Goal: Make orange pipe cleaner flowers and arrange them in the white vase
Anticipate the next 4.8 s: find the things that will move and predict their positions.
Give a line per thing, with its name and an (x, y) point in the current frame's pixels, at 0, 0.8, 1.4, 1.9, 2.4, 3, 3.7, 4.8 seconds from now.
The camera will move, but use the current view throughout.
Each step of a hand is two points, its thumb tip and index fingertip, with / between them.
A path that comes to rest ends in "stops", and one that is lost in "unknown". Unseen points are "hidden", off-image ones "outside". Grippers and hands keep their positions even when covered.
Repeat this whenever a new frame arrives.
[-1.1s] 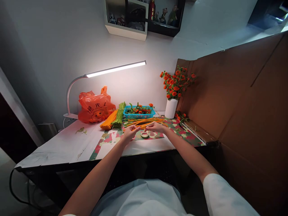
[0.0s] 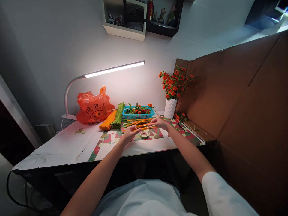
coiled orange pipe cleaner: (143, 128) (143, 128) (140, 126) (143, 131) (140, 123) (140, 126) (138, 125) (135, 130)
thin wooden stick: (141, 128) (142, 128) (139, 126) (141, 131) (138, 124) (137, 128) (137, 125) (135, 125)
left hand: (142, 129)/(135, 132) (141, 127)/(135, 131) (138, 125)/(133, 130) (142, 131)/(135, 134) (137, 124)/(132, 130) (139, 127)/(135, 132) (138, 125)/(135, 132) (135, 124)/(137, 122)
right hand: (147, 126)/(149, 127) (147, 122)/(148, 125) (145, 126)/(145, 129) (145, 128)/(148, 129) (143, 120)/(144, 121) (143, 122)/(147, 121) (138, 115)/(138, 118) (133, 126)/(134, 126)

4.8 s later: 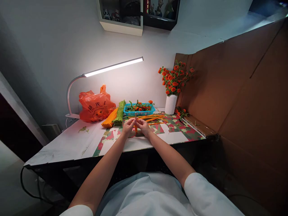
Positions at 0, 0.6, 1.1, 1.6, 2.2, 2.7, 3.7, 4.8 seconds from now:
thin wooden stick: (136, 122) (137, 123) (137, 124) (137, 123) (125, 119) (131, 121) hidden hidden
left hand: (136, 120)/(138, 119) (138, 125)/(138, 124) (137, 128)/(138, 127) (138, 128)/(139, 128) (128, 119)/(129, 119) (136, 123)/(137, 122) (132, 122)/(132, 124) (133, 127)/(132, 125)
right hand: (134, 123)/(135, 123) (136, 127)/(136, 128) (137, 129)/(136, 131) (137, 129)/(135, 131) (135, 127)/(136, 122) (135, 126)/(133, 127) (141, 122)/(140, 123) (134, 119)/(135, 120)

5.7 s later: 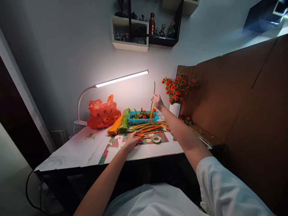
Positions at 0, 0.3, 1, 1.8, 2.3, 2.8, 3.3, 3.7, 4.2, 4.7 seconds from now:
coiled orange pipe cleaner: (140, 136) (142, 133) (141, 116) (139, 124) (137, 121) (130, 126) (131, 125) stops
green pipe cleaner: (153, 98) (149, 99) (155, 81) (155, 103) (163, 128) (162, 136) stops
left hand: (143, 137)/(142, 132) (145, 135)/(146, 128) (142, 115)/(137, 110) (140, 120)/(140, 116) (138, 121)/(141, 119) (129, 124)/(132, 122) (133, 124)/(134, 123) (135, 123)/(134, 124) (139, 125)/(137, 125) (140, 126)/(139, 126)
right hand: (150, 99)/(151, 94) (145, 99)/(146, 93) (149, 82)/(155, 71) (156, 103)/(154, 102) (154, 118)/(152, 121) (152, 127)/(149, 127) (150, 130)/(148, 130) stops

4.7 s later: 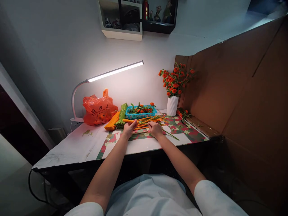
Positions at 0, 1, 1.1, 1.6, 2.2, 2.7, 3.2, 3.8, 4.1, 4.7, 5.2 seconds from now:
coiled orange pipe cleaner: (130, 121) (133, 123) (130, 122) (132, 123) (134, 123) (133, 124) (135, 124) (131, 123) (132, 124) (136, 123) (133, 124)
green pipe cleaner: (161, 130) (155, 127) (155, 127) (154, 127) (152, 126) (150, 126) (148, 126) (145, 125) stops
left hand: (137, 120)/(136, 120) (140, 122)/(139, 121) (139, 121)/(137, 121) (140, 122)/(139, 122) (142, 123)/(140, 122) (141, 122)/(139, 122) (143, 123)/(142, 123) (140, 122)/(139, 122) (141, 122)/(139, 122) (143, 124)/(142, 123) (141, 122)/(140, 122)

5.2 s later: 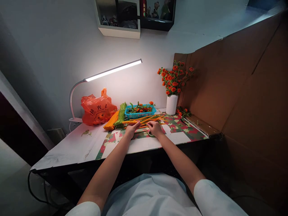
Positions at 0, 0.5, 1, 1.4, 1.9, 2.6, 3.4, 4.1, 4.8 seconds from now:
coiled orange pipe cleaner: (132, 123) (136, 124) (131, 123) (136, 124) (142, 126) (139, 121) (141, 121) stops
green pipe cleaner: (143, 124) (143, 124) (140, 123) (137, 123) (142, 126) (140, 121) (141, 121) stops
left hand: (140, 122)/(139, 122) (144, 124)/(142, 124) (127, 117)/(129, 121) (132, 119)/(129, 120) (139, 122)/(137, 117) (129, 119)/(132, 119) (135, 118)/(137, 119) (138, 119)/(140, 120) (139, 119)/(141, 121)
right hand: (147, 124)/(146, 125) (146, 125)/(144, 126) (148, 124)/(148, 124) (149, 120)/(150, 121) (150, 118)/(149, 118) (146, 122)/(147, 122) (148, 121)/(149, 121) (147, 122)/(148, 122) (146, 123)/(147, 122)

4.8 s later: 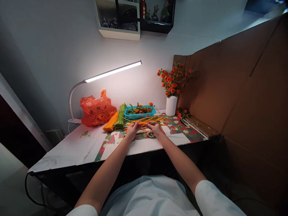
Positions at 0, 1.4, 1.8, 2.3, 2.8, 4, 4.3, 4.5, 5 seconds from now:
green pipe cleaner: (142, 124) (144, 125) (145, 123) (148, 120) (146, 122) stops
left hand: (138, 121)/(140, 122) (136, 121)/(139, 122) (144, 128)/(146, 131) (145, 125)/(143, 122) (141, 126)/(143, 124) stops
right hand: (146, 124)/(147, 123) (150, 119)/(150, 119) (146, 122)/(144, 121) (149, 120)/(148, 119) (152, 123)/(147, 121) (152, 124)/(148, 124) (151, 124)/(148, 124) (151, 123)/(148, 122) (153, 122)/(148, 122)

